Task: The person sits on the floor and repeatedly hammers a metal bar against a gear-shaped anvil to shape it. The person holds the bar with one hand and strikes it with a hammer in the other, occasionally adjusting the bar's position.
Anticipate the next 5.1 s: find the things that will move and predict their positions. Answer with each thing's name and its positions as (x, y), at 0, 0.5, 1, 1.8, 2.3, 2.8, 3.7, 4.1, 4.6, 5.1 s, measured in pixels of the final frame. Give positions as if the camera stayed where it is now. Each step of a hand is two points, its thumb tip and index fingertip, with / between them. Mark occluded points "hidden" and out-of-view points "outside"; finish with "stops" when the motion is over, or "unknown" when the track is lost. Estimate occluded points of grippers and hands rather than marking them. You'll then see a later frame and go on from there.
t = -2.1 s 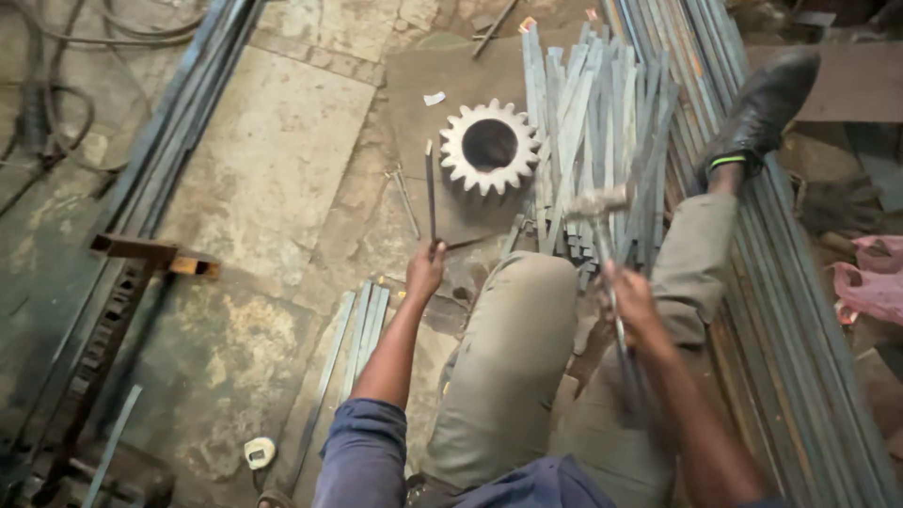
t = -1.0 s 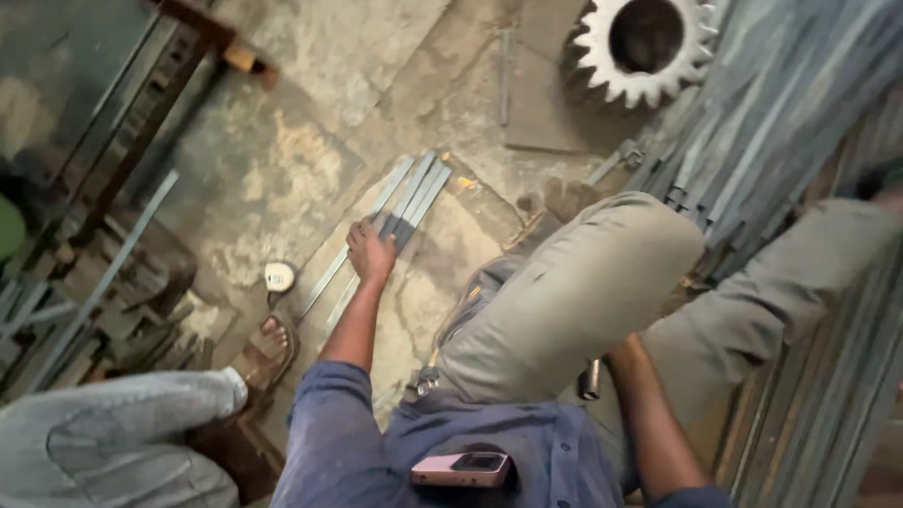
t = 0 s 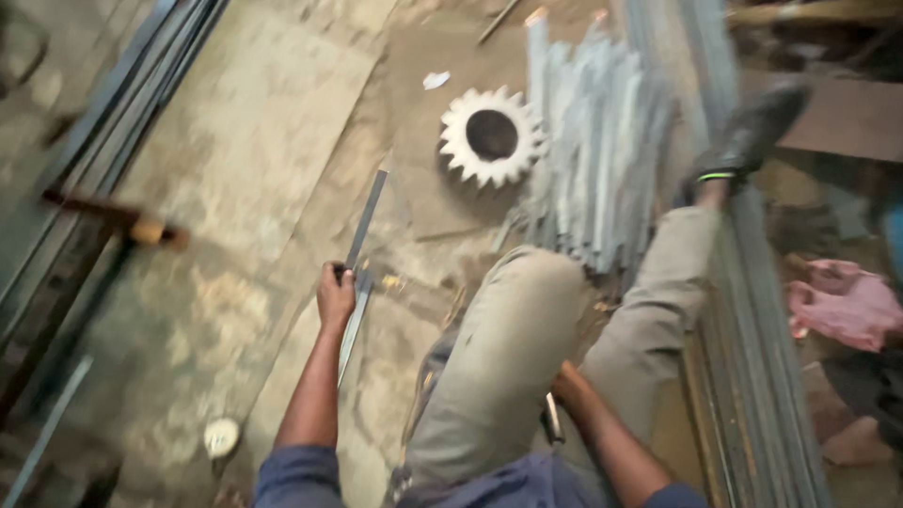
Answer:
metal-handled hammer: (553, 416) (560, 396) (628, 245) (655, 202) (665, 221) (563, 151) (542, 221) (543, 384) (541, 393) hidden
flat metal bar: (360, 240) (457, 161) (515, 175) (505, 191) (488, 195) (479, 207) (480, 199) (490, 138) (509, 102) (517, 62)
left hand: (352, 269)/(344, 263) (459, 192)/(448, 184) (507, 183)/(499, 168) (496, 208)/(491, 198) (459, 240)/(450, 233) (448, 254)/(440, 252) (448, 253)/(445, 249) (465, 206)/(465, 210) (499, 163)/(511, 164) (509, 101)/(523, 109)
right hand: (529, 333)/(519, 336) (548, 317)/(540, 323) (628, 266)/(619, 269) (661, 214)/(634, 217) (670, 242)/(649, 235) (559, 181)/(565, 164) (541, 256)/(551, 237) (527, 303)/(514, 306) (528, 303)/(509, 307) (533, 326)/(509, 331)

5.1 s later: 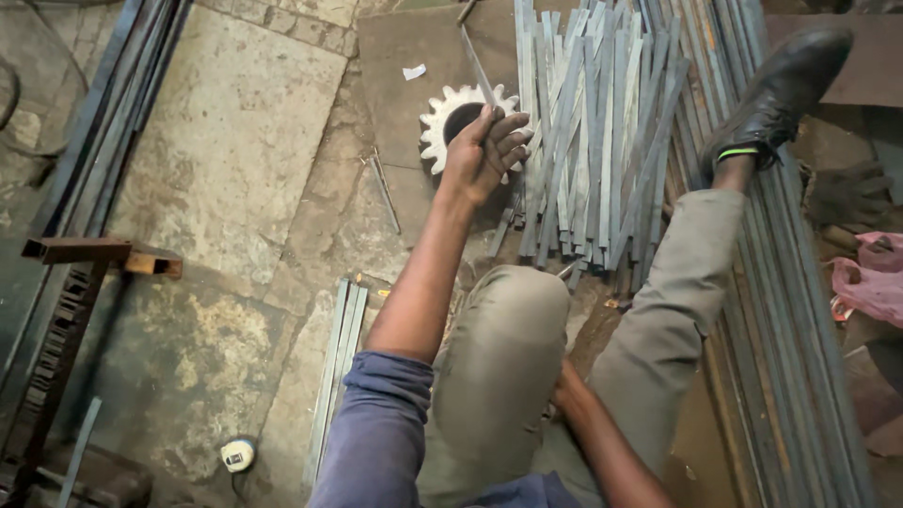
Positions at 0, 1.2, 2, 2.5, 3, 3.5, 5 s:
metal-handled hammer: hidden (574, 192) (549, 152) (539, 171) (536, 189) (534, 192) (540, 203)
flat metal bar: (481, 82) (496, 141) (485, 186) (480, 201) outside (470, 168) (493, 119)
left hand: (485, 109)/(502, 115) (471, 217)/(475, 230) (455, 269)/(457, 277) (450, 280)/(453, 286) (462, 183)/(457, 169) (453, 245)/(458, 255) (483, 195)/(490, 219)
right hand: (540, 335)/(516, 341) (577, 258)/(574, 263) (566, 210)/(560, 229) (559, 216)/(558, 227) (553, 230)/(552, 247) (552, 240)/(551, 252) (555, 252)/(555, 275)

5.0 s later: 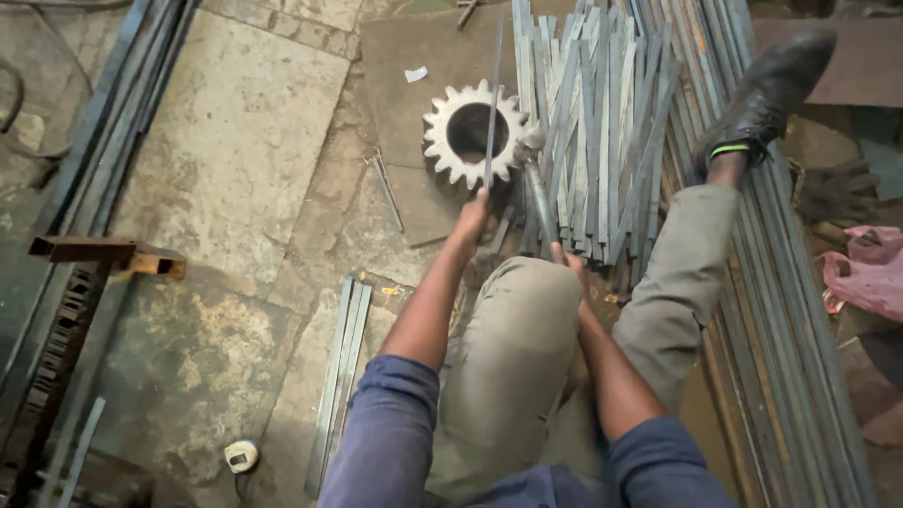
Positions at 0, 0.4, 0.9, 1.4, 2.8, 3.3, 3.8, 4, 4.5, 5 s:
metal-handled hammer: (539, 195) (571, 168) (552, 137) (536, 147) (544, 192) (553, 163) (516, 184) (513, 183) (514, 199) (515, 199)
flat metal bar: (492, 113) (484, 169) (477, 203) (473, 209) (500, 115) (490, 117) (478, 116) (482, 107) (481, 80) (483, 74)
left hand: (483, 188)/(490, 211) (455, 255)/(460, 272) (439, 292)/(444, 316) (435, 299)/(435, 328) (492, 147)/(514, 161) (470, 206)/(462, 210) (465, 203)/(465, 211) (479, 167)/(495, 174) (487, 120)/(507, 125) (487, 107)/(503, 116)
right hand: (554, 242)/(554, 266) (582, 235)/(573, 256) (565, 189)/(557, 215) (552, 192)/(549, 220) (564, 249)/(559, 273) (566, 223)/(561, 231) (531, 229)/(537, 246) (526, 231)/(527, 253) stops

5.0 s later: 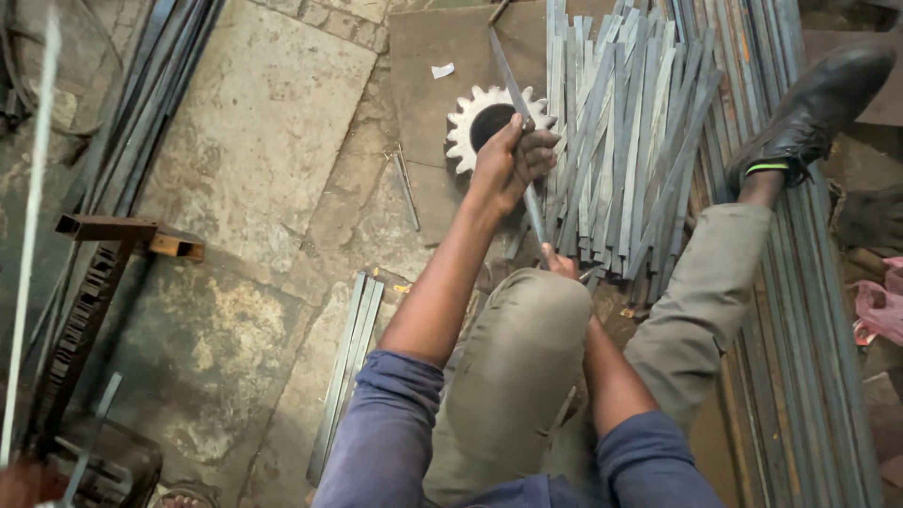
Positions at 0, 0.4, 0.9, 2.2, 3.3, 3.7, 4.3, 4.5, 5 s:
metal-handled hammer: (535, 212) (533, 209) (532, 203) (594, 173) hidden hidden hidden hidden hidden
flat metal bar: (512, 85) (511, 79) (513, 79) (499, 212) hidden hidden hidden hidden hidden
bunch of flat metal bars: (348, 367) (348, 367) (348, 367) (348, 367) (377, 345) (375, 343) (369, 330) (353, 335) (395, 294)
left hand: (513, 119)/(530, 129) (512, 108)/(529, 119) (507, 107)/(531, 125) (450, 302)/(450, 313) (395, 306)/(367, 299) (392, 337)/(360, 319) (382, 337)/(361, 328) (363, 354)/(346, 346) (402, 292)/(386, 285)
right hand: (546, 243)/(540, 268) (547, 245)/(540, 269) (546, 246)/(548, 272) (597, 233)/(593, 241) (547, 363)/(523, 371) (553, 353)/(535, 359) (553, 377)/(544, 378) (563, 351)/(555, 349) (587, 303)/(589, 287)

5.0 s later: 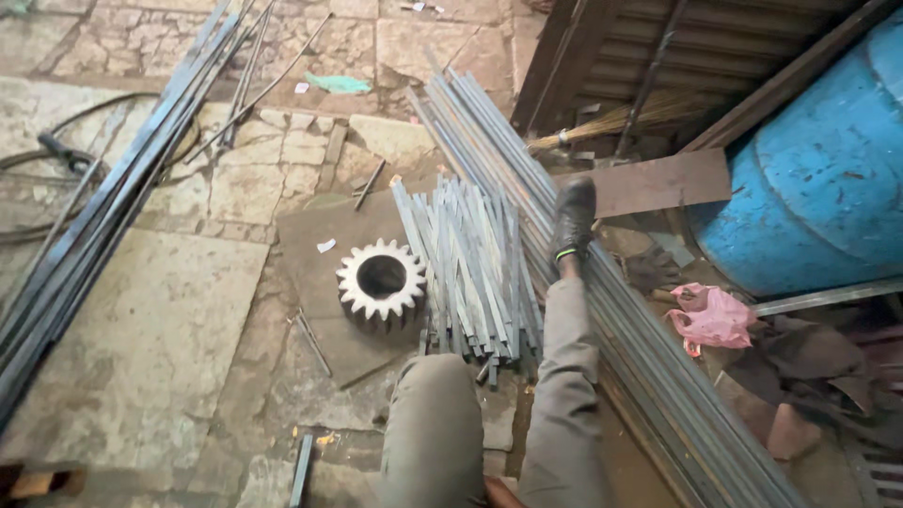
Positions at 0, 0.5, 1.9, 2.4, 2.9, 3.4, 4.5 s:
bunch of flat metal bars: (302, 473) hidden (318, 373) (310, 371) (310, 371) (310, 363) (297, 341)
right hand: (495, 427)/(495, 411) (494, 432)/(496, 406) (495, 446)/(490, 437) (491, 442)/(484, 428) (495, 446)/(488, 436) (496, 450)/(490, 453) (666, 236)/(705, 223)

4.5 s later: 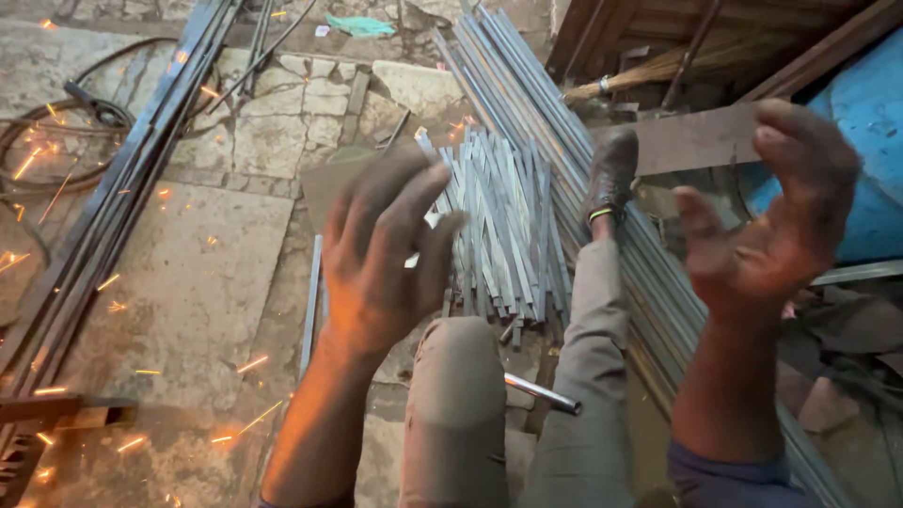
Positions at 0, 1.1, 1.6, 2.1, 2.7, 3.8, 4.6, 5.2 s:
metal-handled hammer: (539, 392) (539, 392) (539, 392) (539, 392) (521, 393) hidden hidden (496, 289)
flat metal bar: hidden hidden hidden hidden (345, 306) (407, 213) (414, 212) (438, 257)
left hand: (439, 212)/(433, 186) (489, 234)/(449, 112) (482, 230)/(439, 131) (456, 231)/(407, 141) (366, 375)/(344, 359) (414, 240)/(428, 237) (421, 238)/(435, 242) (416, 312)/(426, 324)
right hand: (697, 173)/(740, 156) (629, 225)/(800, 139) (605, 230)/(762, 151) (572, 239)/(662, 130) (547, 414)/(522, 382) (517, 429)/(516, 405) (494, 434)/(484, 443) (509, 341)/(511, 325)

